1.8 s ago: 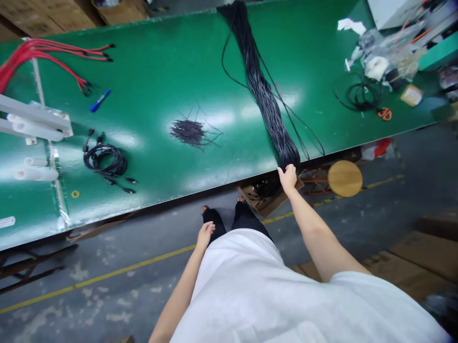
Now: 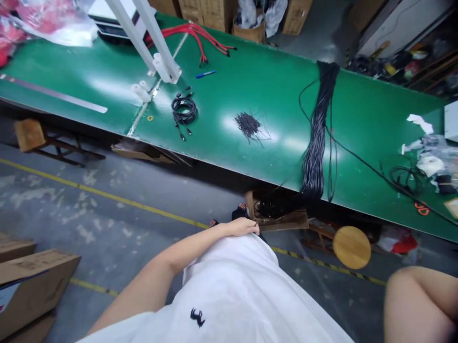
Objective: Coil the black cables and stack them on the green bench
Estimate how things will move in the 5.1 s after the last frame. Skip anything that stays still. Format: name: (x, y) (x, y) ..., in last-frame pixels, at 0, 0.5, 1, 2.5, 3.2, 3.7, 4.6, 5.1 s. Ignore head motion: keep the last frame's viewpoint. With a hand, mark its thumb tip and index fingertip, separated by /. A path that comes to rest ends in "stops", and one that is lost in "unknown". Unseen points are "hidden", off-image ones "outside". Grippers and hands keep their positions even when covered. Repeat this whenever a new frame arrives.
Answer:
black cable with plugs: (383, 177) (231, 221) (222, 194) (207, 225) (201, 225) (213, 222) (181, 216) (216, 214)
left hand: (259, 231)/(257, 238) (228, 225)/(231, 230) (167, 218)/(175, 216) (204, 231)/(218, 236) (171, 216)/(187, 208) (217, 234)/(226, 239) (165, 204)/(176, 193) (222, 221)/(227, 229)

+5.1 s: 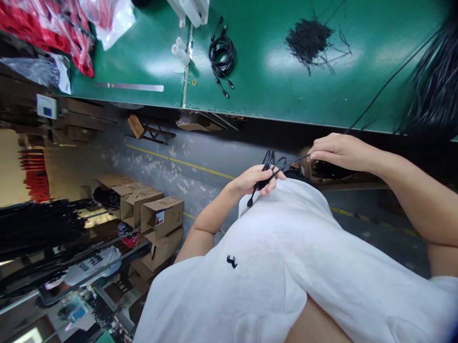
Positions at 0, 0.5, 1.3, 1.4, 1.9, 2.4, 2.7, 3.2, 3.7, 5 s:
black cable with plugs: (270, 165) (275, 172) (231, 173) (229, 172) (256, 169) (271, 179) (229, 165) (273, 175) (233, 167) (263, 174)
left hand: (278, 170)/(284, 179) (273, 162)/(283, 170) (212, 165)/(224, 165) (207, 166)/(219, 163) (267, 174)/(274, 175) (257, 166)/(269, 171) (215, 155)/(222, 146) (270, 179)/(278, 187) (213, 158)/(215, 146) (248, 162)/(245, 178)
right hand: (306, 158)/(309, 164) (342, 122)/(335, 124) (350, 147)/(344, 151) (351, 144)/(346, 147) (287, 177)/(284, 182) unknown

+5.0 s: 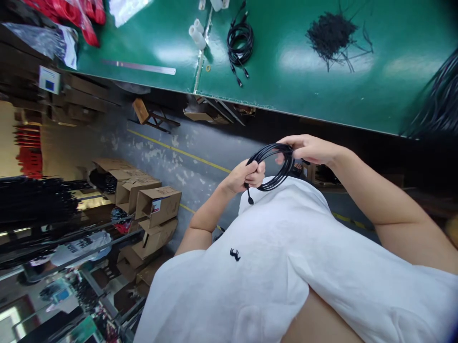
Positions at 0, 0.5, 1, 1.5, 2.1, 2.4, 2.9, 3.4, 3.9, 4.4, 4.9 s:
black cable with plugs: (272, 165) (257, 154) (257, 167) (251, 163) (257, 185) (263, 180) (272, 161) (274, 133) (304, 105) (279, 105) (275, 128)
left hand: (258, 151)/(253, 167) (253, 145)/(254, 159) (258, 154)/(256, 164) (247, 161)/(244, 173) (257, 174)/(256, 184) (263, 166)/(262, 180) (276, 150)/(279, 169) (274, 132)/(278, 148) (311, 97)/(308, 123) (278, 110)/(274, 105) (278, 116)/(280, 110)
right hand: (284, 150)/(280, 150) (254, 154)/(256, 153) (255, 153)/(251, 153) (253, 156)/(261, 153) (260, 169)/(258, 170) (267, 169)/(267, 170) (279, 156)/(274, 159) (367, 78)/(363, 80) (306, 125)/(306, 133) (276, 111)/(278, 120) (277, 121)/(275, 126)

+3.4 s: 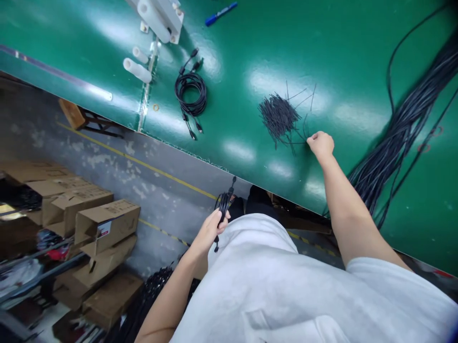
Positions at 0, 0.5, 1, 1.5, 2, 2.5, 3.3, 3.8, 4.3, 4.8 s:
black cable with plugs: (223, 205) (247, 196) (221, 195) (217, 214) (220, 213) (227, 196) (235, 164) (253, 157) (245, 182) (222, 135)
left hand: (222, 209)/(228, 218) (249, 202)/(251, 211) (224, 193)/(225, 176) (225, 195)/(231, 181) (232, 194)/(236, 178) (235, 179)/(241, 162) (238, 176)/(238, 169) (246, 172)/(246, 160) (252, 159)/(258, 159) (217, 131)/(225, 135)
right hand: (313, 140)/(310, 140) (251, 205)/(253, 206) (222, 194)/(227, 194) (224, 200)/(226, 197) (234, 201)/(229, 190) (237, 173)/(238, 170) (241, 172)/(241, 173) (249, 166)/(249, 166) (249, 154)/(250, 155) (243, 141)/(244, 146)

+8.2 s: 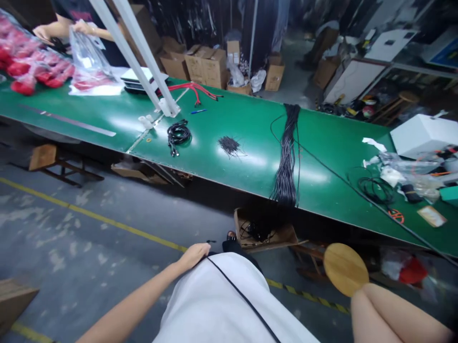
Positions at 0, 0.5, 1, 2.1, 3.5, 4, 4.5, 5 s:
black cable with plugs: (247, 300) (231, 231) (219, 253) (177, 258) (210, 226) (222, 234) (205, 225) (151, 233)
left hand: (210, 247)/(206, 258) (201, 281)/(204, 286) (155, 286)/(156, 293) (172, 237)/(182, 236) (211, 228)/(217, 233) (217, 219)/(223, 226) (191, 211)/(206, 209) (109, 220)/(128, 209)

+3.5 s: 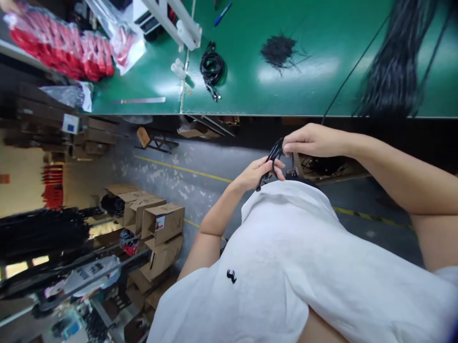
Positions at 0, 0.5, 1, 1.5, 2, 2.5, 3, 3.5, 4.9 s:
black cable with plugs: (273, 159) (288, 165) (266, 161) (225, 170) (213, 159) (265, 164) (238, 167) (263, 170) (242, 174)
left hand: (276, 160)/(282, 166) (280, 152)/(289, 157) (251, 149)/(266, 143) (195, 163)/(202, 153) (197, 156)/(204, 156) (263, 163)/(270, 171) (207, 161)/(218, 158) (266, 176)/(274, 182) (213, 164)/(230, 158)
right hand: (283, 149)/(290, 155) (301, 146)/(306, 154) (341, 118)/(336, 123) (355, 129)/(357, 139) (329, 170)/(337, 181) (275, 144)/(281, 153) (347, 135)/(345, 139) (275, 161)/(287, 165) (326, 137)/(326, 138)

